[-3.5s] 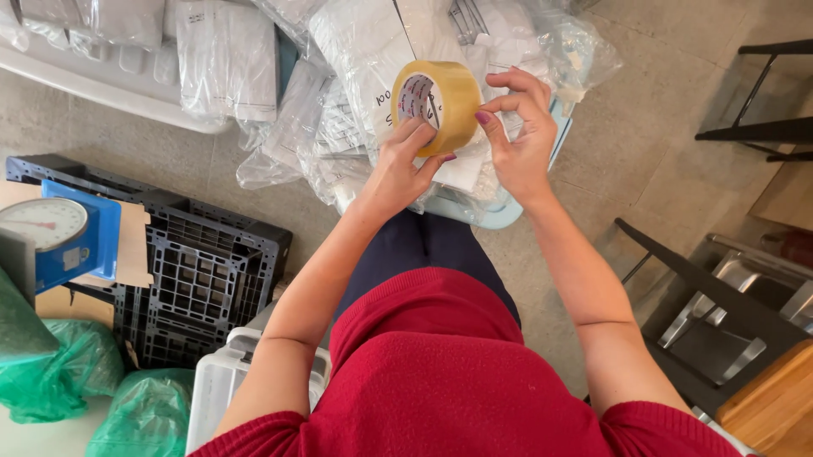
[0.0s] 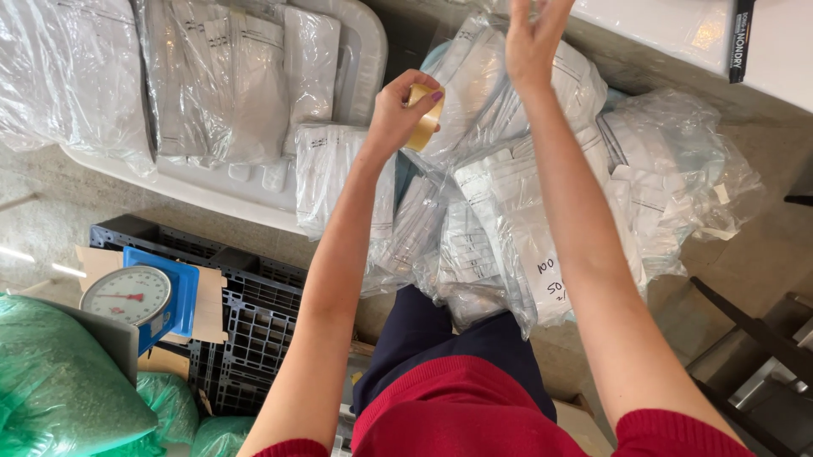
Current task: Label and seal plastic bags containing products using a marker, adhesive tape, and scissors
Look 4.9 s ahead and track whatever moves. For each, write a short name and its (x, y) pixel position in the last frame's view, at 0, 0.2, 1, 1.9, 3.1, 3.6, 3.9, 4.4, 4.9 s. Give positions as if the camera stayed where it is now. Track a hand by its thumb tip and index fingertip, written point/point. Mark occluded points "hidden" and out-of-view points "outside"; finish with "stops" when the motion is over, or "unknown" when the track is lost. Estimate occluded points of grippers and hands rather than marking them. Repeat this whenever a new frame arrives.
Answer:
roll of clear yellowish tape: (423, 116) (420, 118) (418, 96) (427, 72) (433, 47) (438, 44) (439, 44) (442, 49) (435, 53)
red-handled scissors: hidden hidden hidden hidden hidden hidden hidden (575, 104) (505, 53)
left hand: (442, 92)/(436, 94) (438, 96)/(434, 97) (432, 84)/(434, 56) (445, 52)/(446, 38) (446, 27)/(444, 23) (452, 23)/(449, 25) (453, 23)/(452, 23) (454, 30)/(452, 32) (454, 30)/(453, 32)
right hand: outside (472, 20)/outside outside (456, 19)/outside outside unknown

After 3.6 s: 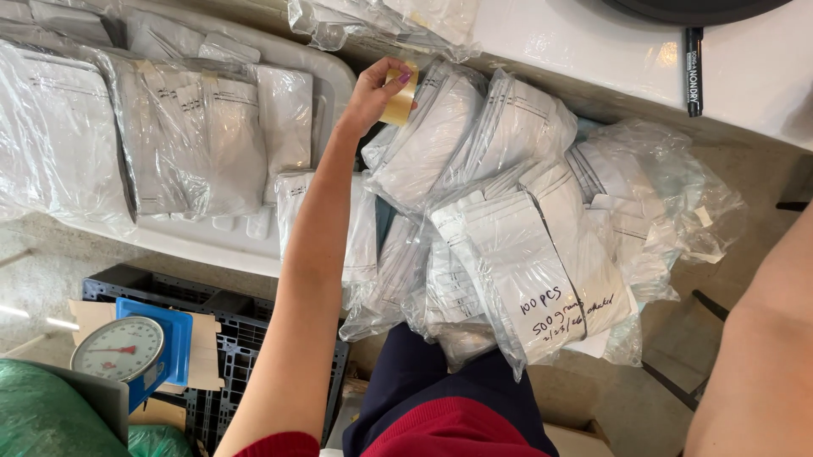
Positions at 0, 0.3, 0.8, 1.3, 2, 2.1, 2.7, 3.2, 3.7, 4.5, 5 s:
roll of clear yellowish tape: (399, 95) (400, 95) (403, 99) (397, 103) (358, 150) (370, 155) (432, 161) stops
red-handled scissors: hidden hidden (531, 145) (452, 100) (472, 127) (500, 135) (578, 10) stops
dated clear plastic bag of white pouches: (384, 18) (384, 18) (384, 18) (384, 18) (384, 18) (384, 18) (384, 18) (402, 14) (401, 9) outside outside
left hand: (410, 75)/(407, 77) (411, 75)/(409, 75) (413, 81)/(411, 83) (413, 81)/(413, 83) (379, 138)/(383, 131) (386, 157)/(392, 134) (467, 176)/(472, 129) (396, 35)/outside (410, 7)/outside (405, 12)/outside (402, 0)/outside

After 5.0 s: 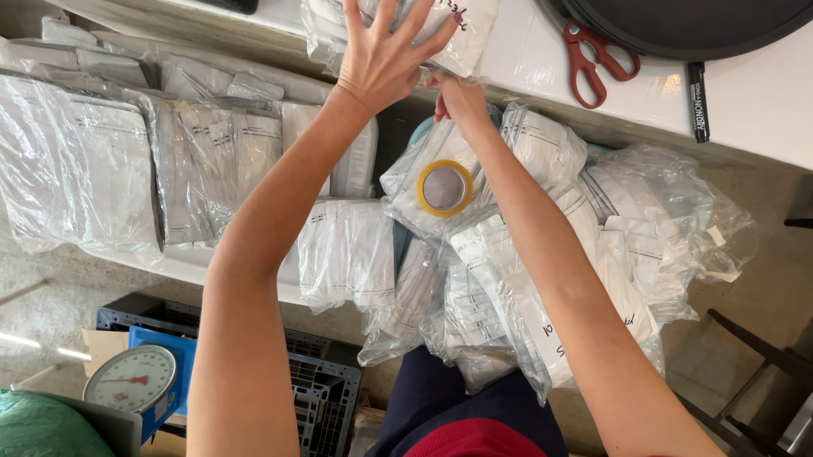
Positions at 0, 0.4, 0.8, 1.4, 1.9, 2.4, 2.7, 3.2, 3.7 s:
roll of clear yellowish tape: (443, 188) (443, 188) (443, 188) (443, 188) (443, 188) (443, 180) (443, 178) (436, 188) (417, 202)
dated clear plastic bag of white pouches: (400, 30) (393, 24) (397, 23) (429, 55) (442, 85) (432, 88) stops
left hand: (415, 41)/(455, 13) (419, 66)/(435, 3) outside (368, 24)/(353, 9) (361, 58)/(333, 31) (462, 216)/(459, 190) (451, 197)/(459, 185) (436, 214)/(428, 200) (421, 223)/(400, 199)
right hand: (434, 72)/(425, 89) (427, 67)/(458, 59) (425, 56)/outside (474, 60)/(523, 51) (513, 93)/(534, 68) (526, 172)/(521, 150) (483, 177)/(453, 160) (462, 186)/(454, 174) (449, 172)/(442, 180)

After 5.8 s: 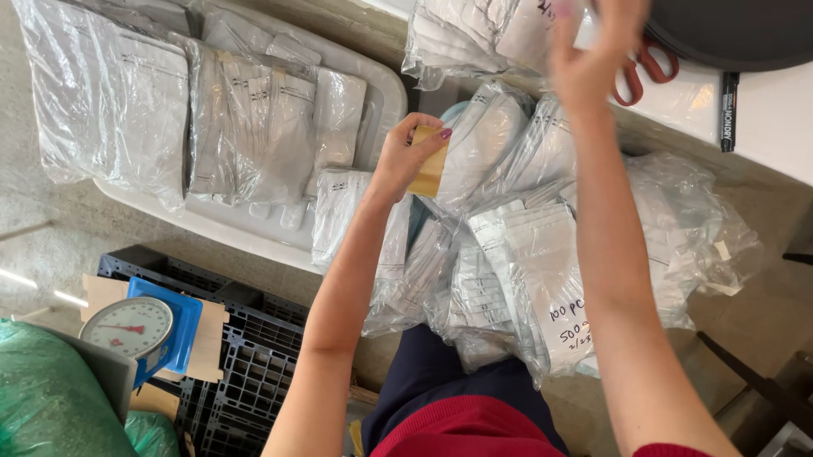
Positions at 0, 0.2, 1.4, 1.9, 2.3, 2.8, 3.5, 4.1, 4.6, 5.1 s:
roll of clear yellowish tape: (427, 159) (425, 160) (423, 170) (440, 184) (439, 186) (443, 169) (443, 127) (442, 114) (441, 78) (443, 82)
red-handled scissors: (635, 53) (624, 41) (648, 60) stops
dated clear plastic bag of white pouches: (489, 34) (489, 34) (489, 34) (506, 44) (508, 54) (500, 62) (503, 61) (508, 43) (518, 44) (527, 43)
left hand: (448, 131)/(440, 131) (445, 134)/(437, 130) (437, 149)/(432, 132) (454, 169)/(451, 151) (453, 181)/(449, 160) (456, 169)/(450, 151) (455, 121)/(448, 103) (456, 109)/(445, 71) (455, 107)/(456, 59) (448, 114)/(452, 64)

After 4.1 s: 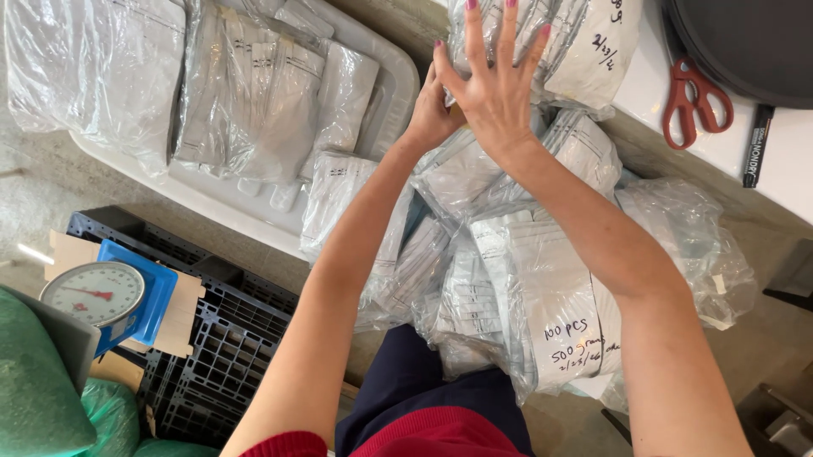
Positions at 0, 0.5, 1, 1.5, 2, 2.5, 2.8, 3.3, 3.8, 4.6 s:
roll of clear yellowish tape: (455, 112) (460, 74) (460, 77) (447, 102) (453, 108) (452, 107) (450, 109) (442, 110) (396, 126) (605, 170)
red-handled scissors: (686, 79) (686, 79) (686, 79) (686, 79) (686, 79) (669, 115) (575, 198) (508, 123) (526, 158) (736, 111)
dated clear plastic bag of white pouches: (544, 44) (555, 48) (563, 48) (558, 52) stops
left hand: (471, 108)/(464, 66) (471, 107)/(481, 54) (463, 113)/(474, 59) (459, 82)/(461, 76) (457, 74)/(468, 73) (456, 78)/(465, 82) (460, 83)/(468, 80) (460, 80)/(463, 48) (417, 106)/(433, 74) (619, 198)/(671, 169)
right hand: (456, 47)/(439, 41) (483, 36)/(486, 44) (490, 48)/(487, 35) (480, 83)/(491, 29) (495, 77)/(522, 61) (663, 157)/(686, 146) (569, 227)/(592, 223) (498, 150)/(531, 151) (519, 197)/(544, 170) (705, 180)/(714, 172)

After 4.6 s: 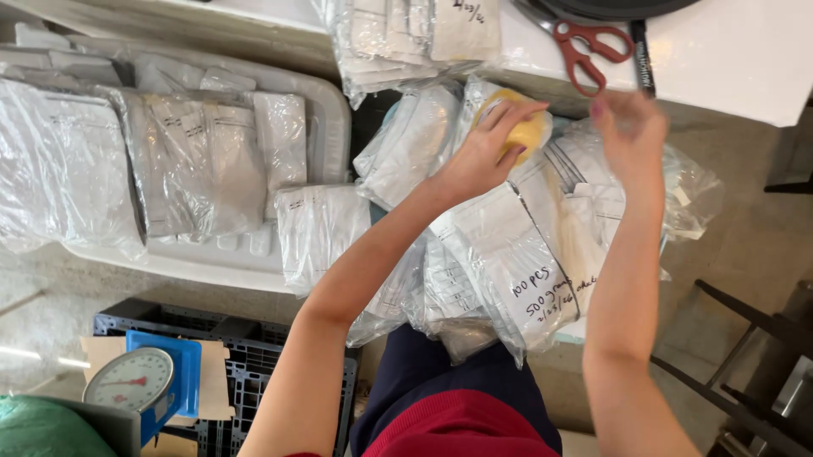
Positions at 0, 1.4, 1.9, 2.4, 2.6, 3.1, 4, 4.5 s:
roll of clear yellowish tape: (513, 126) (761, 55) stops
dated clear plastic bag of white pouches: (413, 36) (386, 13) (403, 8) (459, 24) (455, 25) (468, 29) (459, 20) (456, 20)
left hand: (519, 146)/(544, 107) outside unknown
right hand: (594, 105)/(600, 96) outside outside outside (527, 3)/outside (506, 39)/outside outside outside

